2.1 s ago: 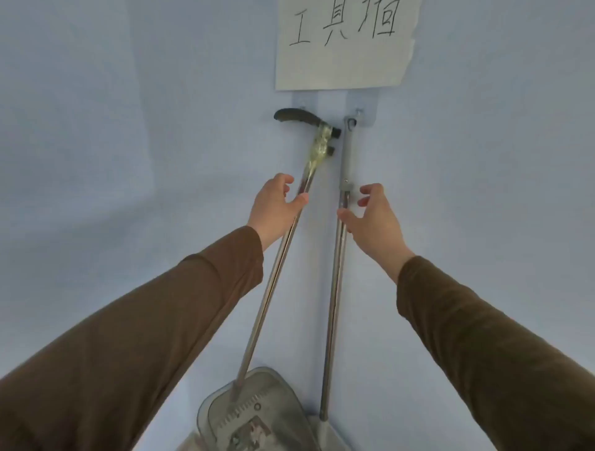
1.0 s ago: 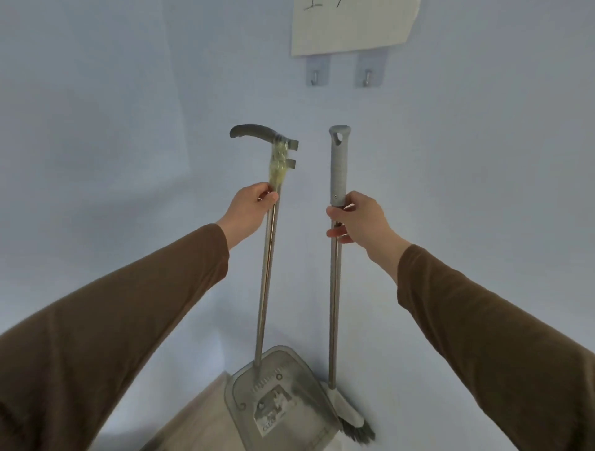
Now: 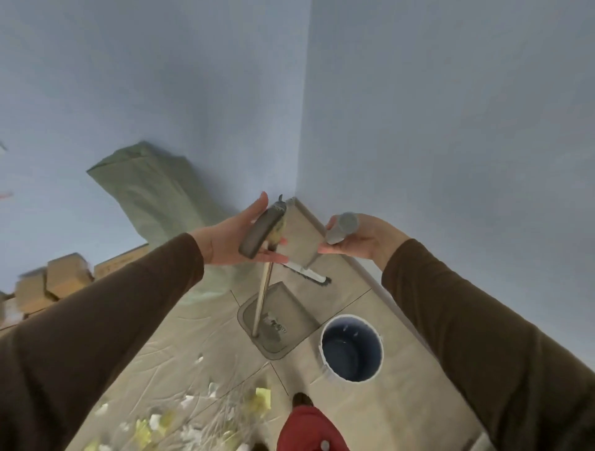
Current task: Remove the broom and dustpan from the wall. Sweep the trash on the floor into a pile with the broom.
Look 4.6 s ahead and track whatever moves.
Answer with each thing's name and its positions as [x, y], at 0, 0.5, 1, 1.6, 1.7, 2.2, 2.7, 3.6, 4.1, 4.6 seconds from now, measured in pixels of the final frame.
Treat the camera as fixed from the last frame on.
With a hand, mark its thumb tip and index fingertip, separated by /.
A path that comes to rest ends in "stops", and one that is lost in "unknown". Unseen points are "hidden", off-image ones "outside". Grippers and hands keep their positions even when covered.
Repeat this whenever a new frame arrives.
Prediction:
gray broom with metal handle: [316, 256] [286, 365] outside outside outside outside outside hidden outside outside
long-handled translucent gray dustpan: [275, 321] [243, 415] outside outside outside outside outside outside stops
pile of yellow and white paper scraps and thin sticks: [191, 418] [191, 418] [191, 418] [191, 418] [191, 418] [191, 418] [191, 418] [191, 418] outside outside
left hand: [273, 196]/[289, 228] [211, 411]/[212, 396] outside unknown
right hand: [328, 228]/[328, 225] [299, 407]/[299, 413] outside outside outside unknown

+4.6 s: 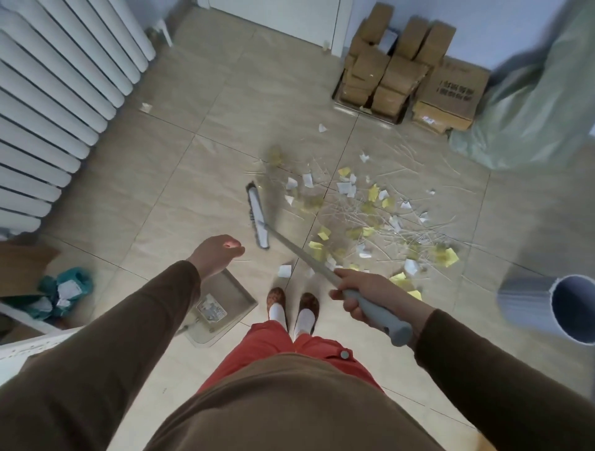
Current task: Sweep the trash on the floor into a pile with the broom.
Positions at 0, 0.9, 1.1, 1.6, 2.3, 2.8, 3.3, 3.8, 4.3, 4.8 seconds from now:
gray broom with metal handle: [302, 255] [322, 204] [306, 171] [327, 129] [342, 86] [440, 143] [529, 152] [492, 151] [517, 223] [578, 217]
pile of yellow and white paper scraps and thin sticks: [372, 221] [384, 210] [378, 208] [390, 211] [387, 211] [373, 216] [384, 227] [369, 234] [380, 234] [379, 237]
left hand: [242, 250]/[240, 247] [257, 193]/[256, 194] [264, 177]/[262, 179] [286, 155]/[283, 157] [309, 126]/[309, 128] [371, 157]/[369, 159] [420, 176]/[418, 177] [408, 190]/[409, 190] [417, 211]/[415, 212] [456, 236]/[454, 237]
right hand: [341, 284]/[332, 271] [338, 224]/[333, 226] [322, 191]/[320, 193] [335, 142]/[331, 146] [351, 100]/[344, 103] [437, 156]/[433, 157] [552, 193]/[541, 176] [496, 174]/[490, 177] [567, 292]/[545, 262] [586, 252]/[575, 246]

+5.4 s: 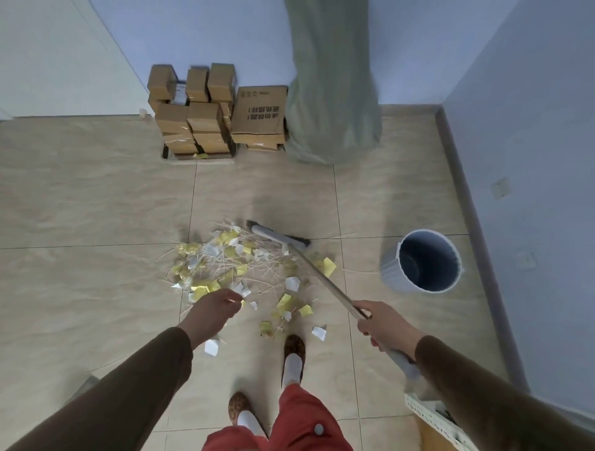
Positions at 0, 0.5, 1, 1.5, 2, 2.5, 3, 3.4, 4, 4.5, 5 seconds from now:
gray broom with metal handle: [325, 281] [370, 297] [297, 373] [345, 414] [320, 436] outside outside outside outside outside [137, 420]
pile of yellow and white paper scraps and thin sticks: [246, 270] [229, 294] [195, 339] [199, 357] [227, 393] [224, 430] outside [119, 441] outside [98, 407] [92, 380]
left hand: [240, 305]/[243, 303] [241, 342]/[246, 340] [229, 383]/[234, 379] [239, 411]/[244, 405] [263, 439]/[265, 430] outside/[259, 447] outside outside outside outside outside
right hand: [363, 324]/[352, 303] [378, 340]/[376, 324] [325, 436]/[322, 399] outside/[346, 435] outside outside outside outside outside outside [167, 428]/[169, 411]

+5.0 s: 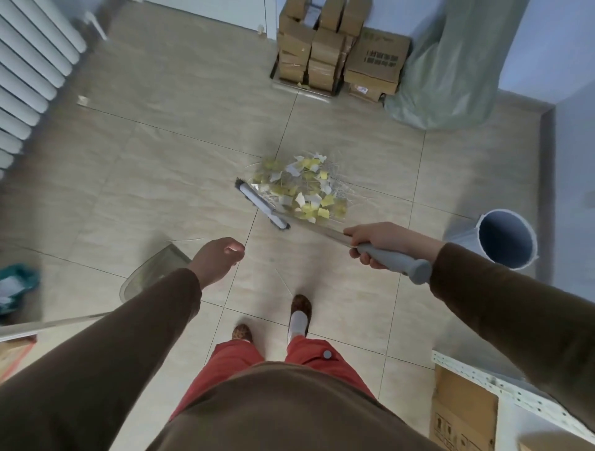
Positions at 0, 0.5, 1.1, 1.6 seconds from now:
gray broom with metal handle: [321, 231] [300, 293] [345, 280] [256, 291]
pile of yellow and white paper scraps and thin sticks: [299, 188] [271, 204] [302, 209] [272, 236]
left hand: [242, 254]/[244, 254] [228, 270]/[231, 270] [248, 284]/[250, 284] [171, 293]/[176, 288]
right hand: [351, 239]/[343, 234] [353, 311]/[339, 301] [384, 307]/[372, 290] [276, 305]/[272, 303]

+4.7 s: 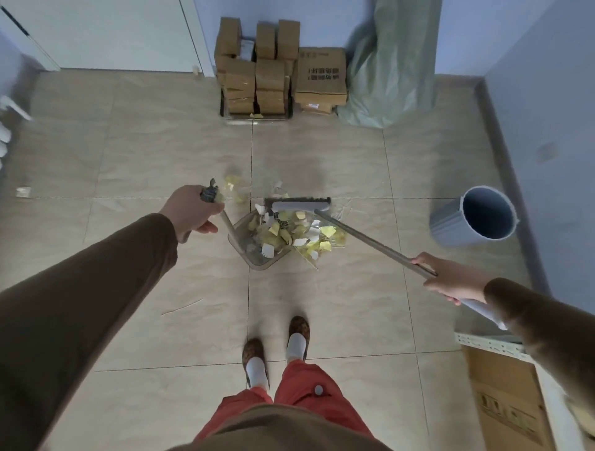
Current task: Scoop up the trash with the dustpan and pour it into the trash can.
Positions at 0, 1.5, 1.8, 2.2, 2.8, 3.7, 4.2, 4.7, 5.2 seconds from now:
gray broom with metal handle: [367, 241] [323, 192] [314, 191] [332, 254] [347, 294] [418, 333] [470, 322] [498, 322] [495, 328]
long-handled translucent gray dustpan: [262, 239] [267, 246] [269, 248] [267, 251] [269, 254] [321, 199] [435, 174] [524, 159] [548, 181]
pile of yellow and white paper scraps and thin sticks: [293, 232] [270, 226] [272, 229] [270, 245] [274, 252] [334, 196] [464, 175] [550, 181] [481, 218]
left hand: [220, 205]/[216, 204] [232, 218]/[222, 225] [232, 217]/[230, 226] [235, 206]/[230, 224] [240, 293]/[238, 289] [291, 283]/[298, 266] [487, 214]/[501, 195] outside [561, 270]/[579, 268]
right hand: [432, 285]/[412, 265] [343, 222]/[341, 213] [334, 217]/[330, 199] [374, 284]/[361, 272] [390, 335]/[376, 314] [431, 347]/[437, 352] [473, 342]/[480, 346] [495, 346]/[503, 348] [493, 352]/[501, 356]

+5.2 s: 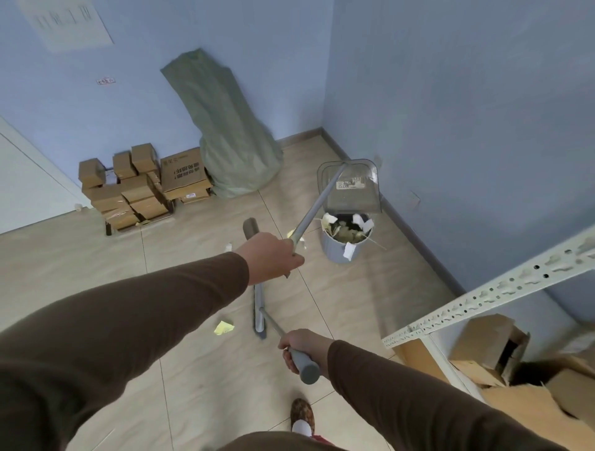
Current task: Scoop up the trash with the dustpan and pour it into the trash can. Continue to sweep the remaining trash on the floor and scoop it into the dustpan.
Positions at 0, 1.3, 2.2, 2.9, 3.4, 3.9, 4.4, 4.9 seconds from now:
gray broom with metal handle: [276, 326] [261, 254] [223, 204] [275, 184] [373, 167] [401, 208] [371, 281] [343, 298]
long-handled translucent gray dustpan: [349, 186] [208, 215] [191, 238] stops
left hand: [272, 260]/[288, 252] [142, 196]/[143, 190] [107, 162]/[89, 154] [188, 194]/[189, 191] [300, 201]/[299, 199] [317, 222]/[316, 221] [303, 265]/[303, 263] [271, 296]/[272, 293]
right hand: [283, 349]/[285, 350] [278, 262]/[283, 264] [234, 204]/[241, 213] [293, 193]/[296, 195] [405, 180]/[398, 175] [432, 235]/[422, 226] [377, 309]/[378, 297] [350, 326]/[350, 316]

